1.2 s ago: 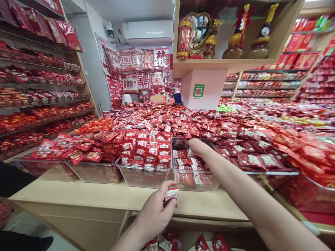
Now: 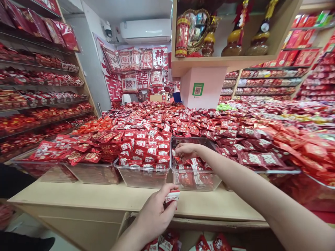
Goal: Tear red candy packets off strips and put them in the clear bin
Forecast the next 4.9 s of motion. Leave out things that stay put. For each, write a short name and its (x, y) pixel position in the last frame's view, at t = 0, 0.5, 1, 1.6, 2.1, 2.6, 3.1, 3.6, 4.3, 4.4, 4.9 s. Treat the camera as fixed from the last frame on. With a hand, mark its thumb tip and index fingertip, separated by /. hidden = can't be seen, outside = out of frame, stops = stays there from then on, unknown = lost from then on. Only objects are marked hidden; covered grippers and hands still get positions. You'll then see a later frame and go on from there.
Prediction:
red and white candy packet: (175, 153) (179, 145) (176, 149) (176, 152) (177, 152) (180, 153) (180, 153) (180, 153) (180, 153) (180, 153) hidden
red and white candy packet: (173, 195) (173, 195) (174, 195) (174, 196) (174, 195) (172, 205) (189, 196) (187, 202) (194, 150) (193, 148) (184, 149)
red and white candy packet: (171, 200) (171, 199) (172, 199) (172, 200) (172, 200) (169, 217) (175, 213) (172, 223) (175, 218) stops
left hand: (174, 202)/(179, 190) (175, 202)/(180, 192) (175, 202)/(181, 192) (175, 203)/(181, 193) (177, 203)/(181, 193) (164, 188)/(170, 200) (177, 198)/(177, 210) (175, 198)/(172, 208) (176, 192)/(178, 206) (176, 192)/(179, 206) (179, 194)/(181, 207)
right hand: (176, 156)/(176, 154) (179, 147)/(179, 144) (180, 150)/(177, 148) (180, 150)/(176, 147) (178, 146)/(177, 144) (177, 199)/(169, 193) (190, 178)/(190, 190) (186, 181)/(191, 197) (199, 147)/(198, 146) (198, 147)/(196, 145) (189, 147)/(187, 145)

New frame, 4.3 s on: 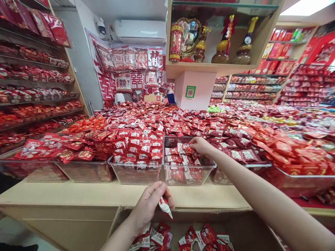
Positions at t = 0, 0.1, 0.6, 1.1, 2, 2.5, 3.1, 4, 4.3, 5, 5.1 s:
red and white candy packet: (185, 149) (184, 147) (176, 148) (171, 149) (170, 149) (170, 149) (168, 149) (173, 149) stops
red and white candy packet: (165, 206) (165, 206) (166, 207) (167, 207) (168, 208) (168, 208) (168, 208) (164, 189) (173, 191) (175, 186) (181, 165)
left hand: (167, 184)/(169, 196) (167, 185)/(170, 197) (170, 186)/(171, 197) (170, 186)/(172, 198) (169, 186)/(172, 198) (170, 186)/(172, 198) (170, 187)/(172, 198) (160, 178)/(160, 180) (173, 191)/(168, 185) (171, 188)/(167, 182) (170, 188)/(167, 183)
right hand: (189, 146)/(188, 145) (188, 146)/(187, 144) (181, 146)/(179, 144) (174, 148)/(176, 147) (172, 154)/(173, 145) (173, 150)/(171, 146) (171, 150)/(170, 147) (168, 197)/(170, 185) (176, 191)/(178, 190) (182, 190)/(177, 182) (186, 171)/(182, 161)

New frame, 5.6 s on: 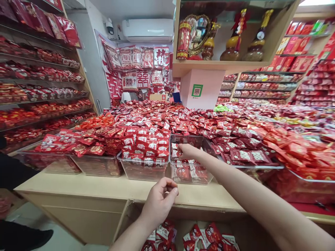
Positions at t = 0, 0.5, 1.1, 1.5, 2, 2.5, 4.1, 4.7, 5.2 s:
left hand: (177, 189)/(177, 187) (179, 191)/(179, 190) (179, 192)/(180, 192) (180, 193)/(180, 192) (181, 193)/(181, 193) (181, 193)/(181, 193) (199, 234)/(210, 233) (194, 202)/(191, 195) (191, 199)/(191, 199)
right hand: (181, 159)/(179, 152) (181, 160)/(178, 151) (180, 160)/(178, 150) (181, 160)/(179, 153) (180, 158)/(177, 153) (180, 158)/(177, 151) outside (210, 205)/(209, 206) (205, 203)/(206, 212)

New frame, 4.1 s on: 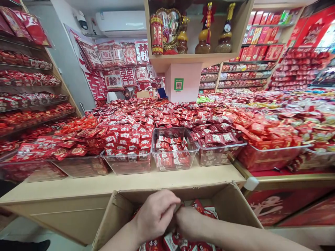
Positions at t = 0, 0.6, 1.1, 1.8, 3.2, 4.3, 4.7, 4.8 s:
red and white candy packet: hidden (170, 184) (168, 188) (178, 145) hidden hidden hidden hidden
red and white candy packet: hidden hidden hidden hidden hidden (151, 238) (165, 181) (163, 177)
left hand: (173, 206)/(181, 204) (168, 182)/(167, 177) (165, 180)/(167, 181) (156, 165)/(158, 164) (160, 173)/(164, 175) (162, 176)/(164, 175) (163, 179)/(165, 176) (164, 179)/(165, 176)
right hand: (178, 226)/(176, 226) (178, 181)/(181, 183) (176, 181)/(179, 189) (179, 151)/(179, 143) (165, 206)/(169, 208) (161, 237)/(160, 238) (171, 178)/(172, 173) (170, 176)/(171, 177)

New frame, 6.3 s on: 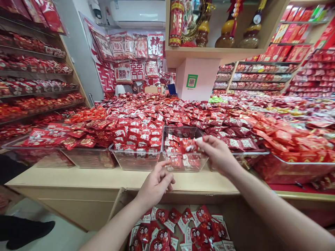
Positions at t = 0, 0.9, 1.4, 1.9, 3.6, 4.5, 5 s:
red and white candy packet: (193, 145) (177, 147) (175, 147) (177, 142) hidden hidden hidden
left hand: (172, 175)/(172, 164) (175, 181)/(177, 179) (175, 182)/(178, 179) (174, 178)/(176, 175) (177, 186)/(180, 184) (177, 185)/(180, 184) (179, 185)/(182, 184)
right hand: (193, 144)/(194, 145) (179, 155)/(180, 153) (177, 156)/(179, 154) (179, 140)/(182, 142) unknown

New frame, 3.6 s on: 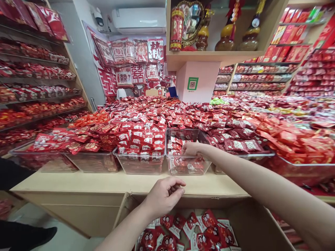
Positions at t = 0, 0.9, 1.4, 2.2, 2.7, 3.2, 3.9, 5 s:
red and white candy packet: hidden hidden hidden (191, 170) (190, 169) (195, 174) (195, 177) (196, 145)
left hand: (183, 190)/(186, 187) (183, 188)/(186, 187) (186, 188)/(188, 188) (195, 169)/(191, 164) (193, 170)/(187, 165) (198, 173)/(199, 173) (199, 180)/(192, 165) (197, 180)/(196, 178)

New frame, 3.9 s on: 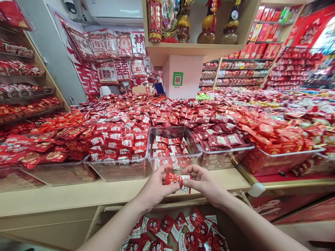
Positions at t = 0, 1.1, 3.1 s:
red and white candy packet: (177, 182) (180, 146) hidden
left hand: (181, 185)/(175, 168) (179, 185)/(178, 183) (183, 194)/(184, 194)
right hand: (182, 182)/(183, 174) (183, 148)/(180, 149) outside

